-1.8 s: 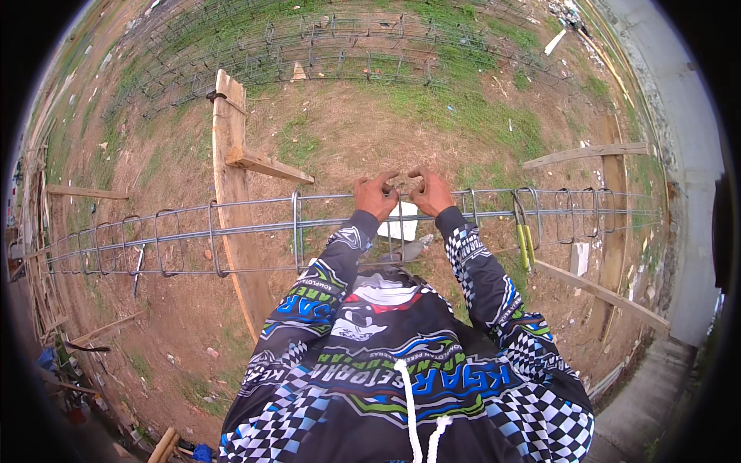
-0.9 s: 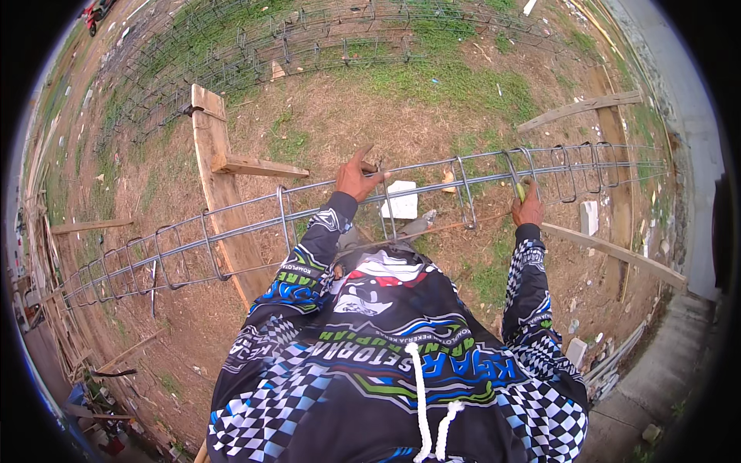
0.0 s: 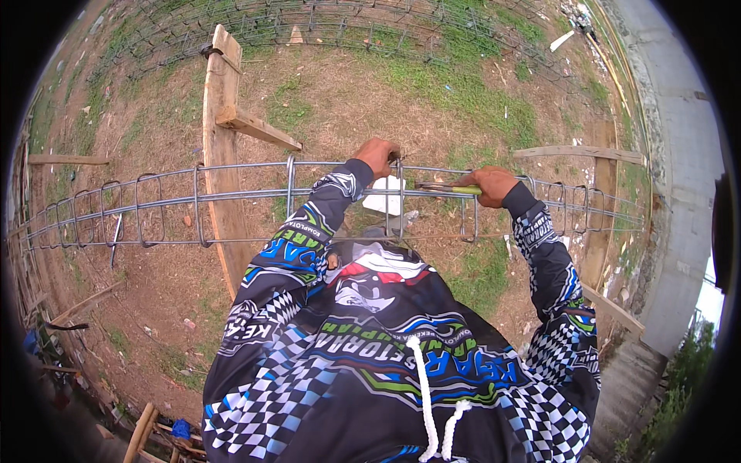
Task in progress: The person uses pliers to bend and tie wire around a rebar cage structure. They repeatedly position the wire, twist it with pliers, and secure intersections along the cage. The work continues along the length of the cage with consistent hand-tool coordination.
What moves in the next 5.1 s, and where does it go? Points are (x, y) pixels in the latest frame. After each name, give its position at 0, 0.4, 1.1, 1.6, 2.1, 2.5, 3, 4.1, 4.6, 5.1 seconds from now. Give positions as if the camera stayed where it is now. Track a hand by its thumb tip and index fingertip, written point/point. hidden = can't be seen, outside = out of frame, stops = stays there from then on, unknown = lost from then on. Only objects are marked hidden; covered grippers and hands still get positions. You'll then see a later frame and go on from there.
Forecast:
pliers with yellow-green handles: (452, 189) (443, 184) (452, 131) (414, 130) (409, 134) (416, 135) (436, 173) (434, 162) (440, 163) (454, 124)
left hand: (384, 166)/(395, 156) (387, 166)/(396, 158) (388, 169)/(399, 159) (393, 172)/(404, 159) (395, 172)/(404, 159) (395, 172)/(404, 160) (398, 175)/(404, 161) (392, 171)/(399, 161) (395, 171)/(401, 144) (445, 140)/(434, 135)
right hand: (482, 194)/(458, 184) (470, 183)/(451, 178) (493, 140)/(464, 125) (452, 100)/(433, 117) (438, 98)/(423, 119) (453, 114)/(441, 124) (459, 191)/(471, 189) (445, 149)/(472, 169) (448, 166)/(464, 180) (436, 90)/(446, 116)

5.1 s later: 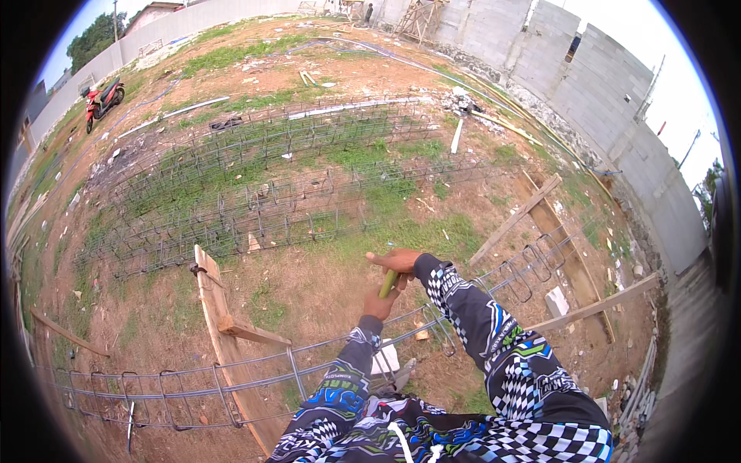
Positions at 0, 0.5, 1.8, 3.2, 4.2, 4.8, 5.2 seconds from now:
pliers with yellow-green handles: (389, 281) (391, 296) (404, 279) (405, 290) (406, 302) (417, 371) (444, 356)
left hand: (396, 293)/(388, 294) (386, 310)/(386, 306) (383, 297)/(373, 285) (376, 295)/(372, 286) (384, 283)/(384, 261) (394, 367)/(414, 353) (444, 342)/(446, 334)
right hand: (370, 263)/(388, 276) (367, 266)/(368, 281) (371, 255)/(369, 276) (365, 250)/(361, 270) (475, 251)/(461, 271) (431, 364)/(418, 356) (446, 370)/(432, 371)

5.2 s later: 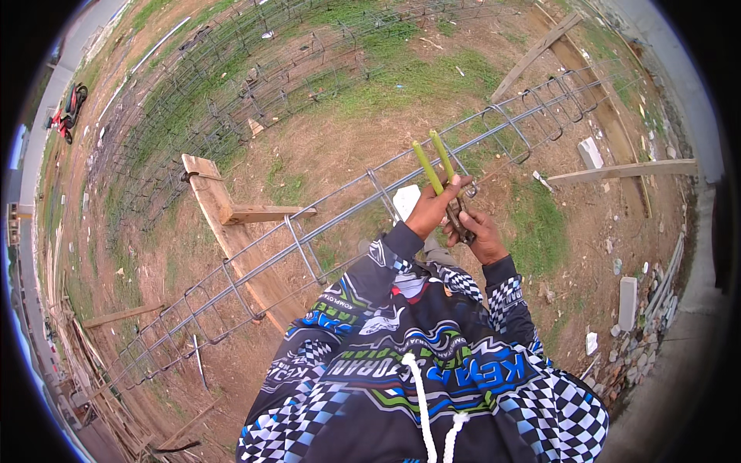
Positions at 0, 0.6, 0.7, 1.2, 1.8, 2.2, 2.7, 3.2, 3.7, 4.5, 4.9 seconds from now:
pliers with yellow-green handles: (447, 194) (474, 208) (470, 211) (460, 225) (425, 389) hidden hidden hidden hidden hidden hidden
left hand: (454, 178)/(458, 168) (449, 223)/(455, 225) (431, 242)/(437, 239) (365, 390)/(356, 401) (367, 416)/(358, 407) outside/(360, 462) (309, 462)/(313, 457) (309, 447)/(312, 444) outside (161, 445)/(153, 442) (160, 445)/(155, 441)
right hand: (463, 215)/(449, 217) (486, 200)/(482, 190) (475, 195)/(471, 183) (450, 186)/(443, 166) (379, 428)/(369, 420) (345, 423)/(339, 414) (251, 427)/(249, 420) (158, 441)/(161, 439) (154, 444)/(153, 440) (158, 446)/(157, 443) (160, 444)/(159, 441)

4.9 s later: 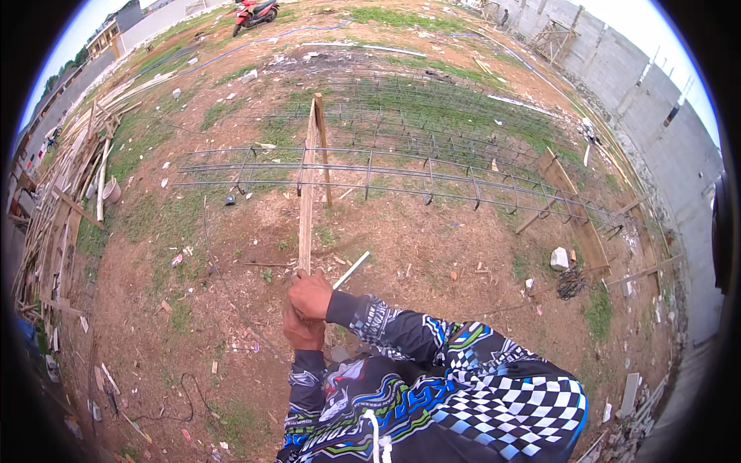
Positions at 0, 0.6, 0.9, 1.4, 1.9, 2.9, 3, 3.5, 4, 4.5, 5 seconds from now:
thin strand of tie wire: hidden (306, 292) (304, 292) (296, 248) (549, 194) (540, 242) (549, 253) (580, 233) (579, 241) (612, 250) (625, 246)
left hand: (319, 304)/(301, 292) (320, 301)/(296, 287) (322, 298)/(291, 284) (323, 299)/(277, 285) (323, 306)/(295, 288) (542, 240)/(542, 238) (560, 237)/(559, 236) (582, 222)/(581, 225) (581, 232)/(581, 235) (613, 244)/(612, 246) (625, 243)/(624, 244)
right hand: (302, 307)/(301, 299) (313, 294)/(314, 283) (306, 300)/(305, 288) (300, 245)/(299, 235) (560, 199)/(557, 188) (521, 345)/(513, 345) (531, 350)/(523, 350) (574, 342)/(568, 342) (615, 321)/(609, 319) (617, 335)/(613, 335) (621, 318)/(618, 315)

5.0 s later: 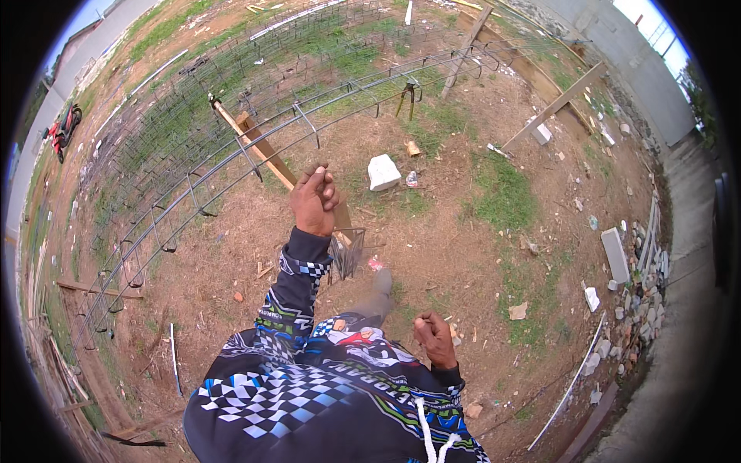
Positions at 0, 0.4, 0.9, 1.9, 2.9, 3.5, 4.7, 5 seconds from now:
thin strand of tie wire: (324, 169) (361, 115) (364, 83) (283, 95) (242, 95) (209, 95) (340, 53) (337, 115)
left hand: (317, 163)/(324, 163) (354, 106)/(358, 107) (355, 76)/(356, 77) (272, 93)/(275, 89) (231, 97)/(235, 91) (200, 96)/(202, 90) (323, 41)/(326, 41) (331, 109)/(333, 113)
right hand: (419, 321)/(411, 314) (456, 253)/(452, 253) (488, 182)/(485, 180) (449, 141)/(446, 139) (419, 92)/(425, 99) (399, 88)/(380, 86) (346, 58)/(351, 70) (347, 118)/(345, 126)

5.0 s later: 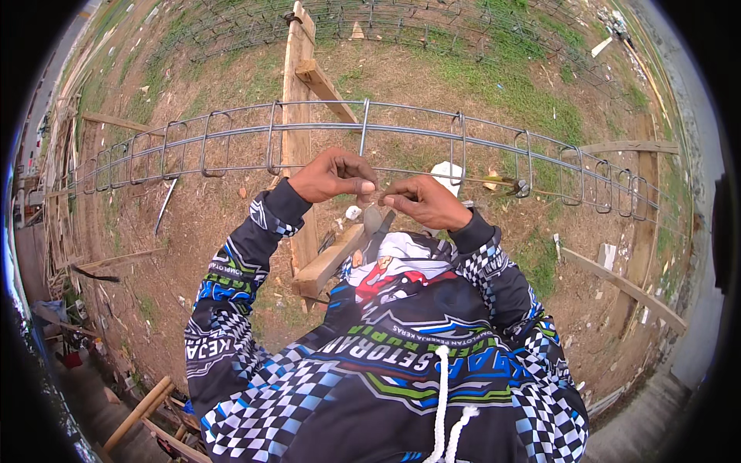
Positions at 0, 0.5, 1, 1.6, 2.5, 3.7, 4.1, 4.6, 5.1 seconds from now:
thin strand of tie wire: (380, 191) (343, 172) (364, 174) (363, 169) (374, 169) (367, 181) (377, 173) (362, 169) (370, 162)
left hand: (370, 188)/(374, 188) (329, 157)/(325, 153) (361, 163)/(351, 170) (366, 164)/(357, 168) (371, 166)/(361, 170) (372, 165)/(359, 169) (370, 163)/(356, 166) (365, 167)/(356, 164) (370, 158)/(365, 162)
right hand: (389, 202)/(385, 201) (360, 187)/(356, 191) (363, 185)/(362, 188) (363, 173)/(360, 185) (376, 166)/(398, 157) (363, 201)/(364, 197) (381, 184)/(387, 190) (467, 179)/(479, 173) (519, 185)/(529, 185)

